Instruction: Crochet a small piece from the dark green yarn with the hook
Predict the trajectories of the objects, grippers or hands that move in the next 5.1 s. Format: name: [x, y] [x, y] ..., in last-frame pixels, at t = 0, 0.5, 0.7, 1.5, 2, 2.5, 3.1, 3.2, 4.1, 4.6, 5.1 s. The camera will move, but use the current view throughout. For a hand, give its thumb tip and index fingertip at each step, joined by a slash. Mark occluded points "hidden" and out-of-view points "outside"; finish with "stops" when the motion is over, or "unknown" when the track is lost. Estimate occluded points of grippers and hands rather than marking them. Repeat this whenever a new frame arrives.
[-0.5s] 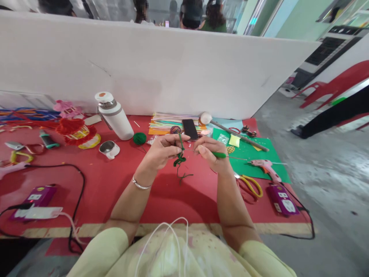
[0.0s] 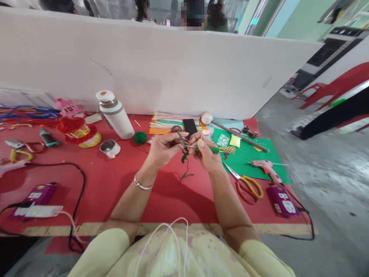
dark green crocheted yarn piece: [186, 153] [187, 146] [189, 144] [190, 148] [191, 149] [190, 150] [193, 153] stops
left hand: [186, 146]/[189, 138] [185, 145]/[187, 137] [187, 146]/[188, 134] [189, 151]/[191, 144] [190, 151]/[192, 142] [187, 153]/[191, 145] [185, 154]/[190, 148] [185, 154]/[189, 148] [183, 154]/[188, 148] [181, 153]/[186, 150] [181, 152]/[185, 150]
right hand: [198, 139]/[189, 150] [194, 142]/[189, 154] [195, 141]/[190, 150] [205, 134]/[198, 147] [204, 132]/[198, 147] [199, 136]/[195, 149] [198, 141]/[194, 152] [198, 142]/[194, 151] [197, 144]/[192, 155] stops

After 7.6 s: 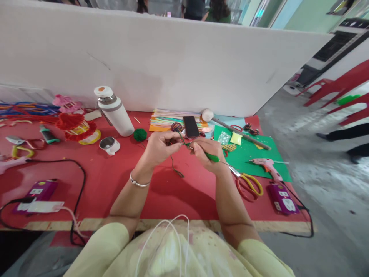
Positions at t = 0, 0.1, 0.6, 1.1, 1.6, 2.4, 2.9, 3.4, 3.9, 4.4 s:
left hand: [181, 144]/[184, 140] [181, 143]/[184, 141] [182, 143]/[182, 143] [184, 140]/[183, 136] [184, 142]/[183, 135] [184, 143]/[184, 139] [182, 141]/[182, 140] [186, 141]/[185, 132] [185, 140]/[184, 133] [180, 143]/[181, 137]
right hand: [194, 146]/[190, 153] [195, 145]/[190, 153] [195, 145]/[190, 152] [193, 145]/[187, 147] [197, 141]/[189, 148] [199, 140]/[189, 149] [196, 142]/[189, 149] [191, 146]/[186, 146] [186, 151]/[186, 145] [186, 153]/[185, 146]

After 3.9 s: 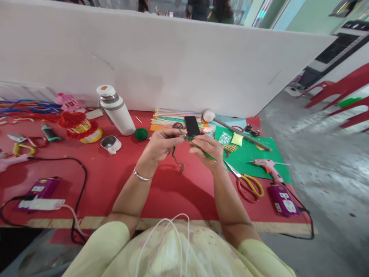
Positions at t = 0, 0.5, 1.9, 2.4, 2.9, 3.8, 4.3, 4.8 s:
dark green crocheted yarn piece: [189, 140] [186, 141] [189, 143] [188, 141] [194, 149] [188, 149] [189, 146] [190, 149]
left hand: [187, 140]/[186, 133] [182, 143]/[183, 137] [186, 139]/[185, 133] [188, 139]/[187, 132] [190, 139]/[187, 129] [189, 141]/[190, 126] [183, 141]/[185, 128] [181, 142]/[185, 130]
right hand: [188, 151]/[188, 144] [188, 153]/[187, 146] [200, 139]/[188, 144] [198, 143]/[188, 145] [203, 137]/[194, 145] [194, 153]/[189, 147] [194, 147]/[187, 144] [198, 146]/[187, 149]

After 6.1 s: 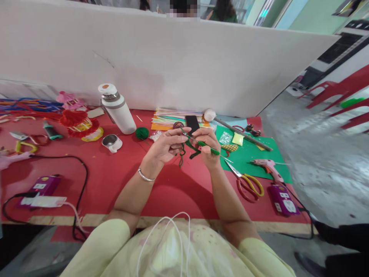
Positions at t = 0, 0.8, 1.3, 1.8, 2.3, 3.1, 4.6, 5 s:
green-handled crochet hook: [207, 147] [212, 149] [205, 144] [205, 146] [206, 143] [207, 144] [218, 149] [217, 155]
dark green crocheted yarn piece: [193, 150] [182, 153] [192, 149] [195, 145] [193, 153] [193, 154] [186, 158] [187, 156]
left hand: [187, 139]/[189, 130] [183, 143]/[187, 135] [188, 138]/[190, 133] [194, 138]/[191, 132] [192, 140]/[191, 135] [194, 141]/[193, 134] [186, 149]/[191, 146] [186, 146]/[190, 143]
right hand: [204, 151]/[192, 145] [201, 145]/[193, 148] [198, 136]/[188, 145] [199, 137]/[193, 144] [205, 132]/[193, 144] [204, 134]/[193, 145] [204, 145]/[197, 151] [199, 151]/[194, 150]

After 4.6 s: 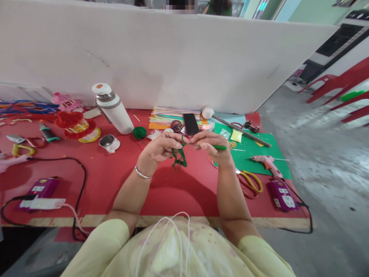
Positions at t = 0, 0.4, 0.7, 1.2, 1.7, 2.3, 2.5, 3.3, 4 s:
green-handled crochet hook: [213, 147] [212, 153] [215, 152] [212, 142] [202, 145] [209, 138] [210, 139] [204, 140] [201, 136]
dark green crocheted yarn piece: [182, 156] [183, 155] [181, 157] [189, 153] [184, 144] [191, 141] [189, 139] [189, 141] [187, 142]
left hand: [182, 147]/[187, 144] [181, 145]/[185, 142] [181, 149]/[185, 146] [188, 146]/[188, 142] [184, 142]/[186, 145] [185, 138]/[188, 137] [177, 131]/[179, 133] [191, 136]/[177, 111] [185, 140]/[185, 124]
right hand: [199, 144]/[193, 149] [194, 149]/[189, 148] [197, 150]/[192, 152] [201, 136]/[194, 147] [188, 138]/[187, 148] [206, 125]/[194, 139] [205, 126]/[196, 139] [203, 128]/[192, 137] [201, 120]/[195, 140]

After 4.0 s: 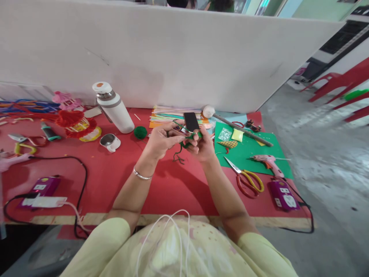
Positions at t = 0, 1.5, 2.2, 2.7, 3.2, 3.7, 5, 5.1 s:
green-handled crochet hook: [202, 135] [209, 140] [210, 143] [200, 152] [205, 151] [208, 144] [203, 145] [203, 145]
left hand: [186, 139]/[186, 123] [184, 140]/[184, 125] [184, 138]/[183, 128] [185, 137]/[187, 127] [179, 138]/[181, 127] [183, 140]/[186, 128] stops
right hand: [202, 119]/[196, 139] [198, 132]/[193, 140] [199, 133]/[191, 145] [185, 148]/[186, 141] [191, 146]/[185, 143] [198, 135]/[189, 143] [200, 146]/[187, 145] [197, 146]/[186, 145]

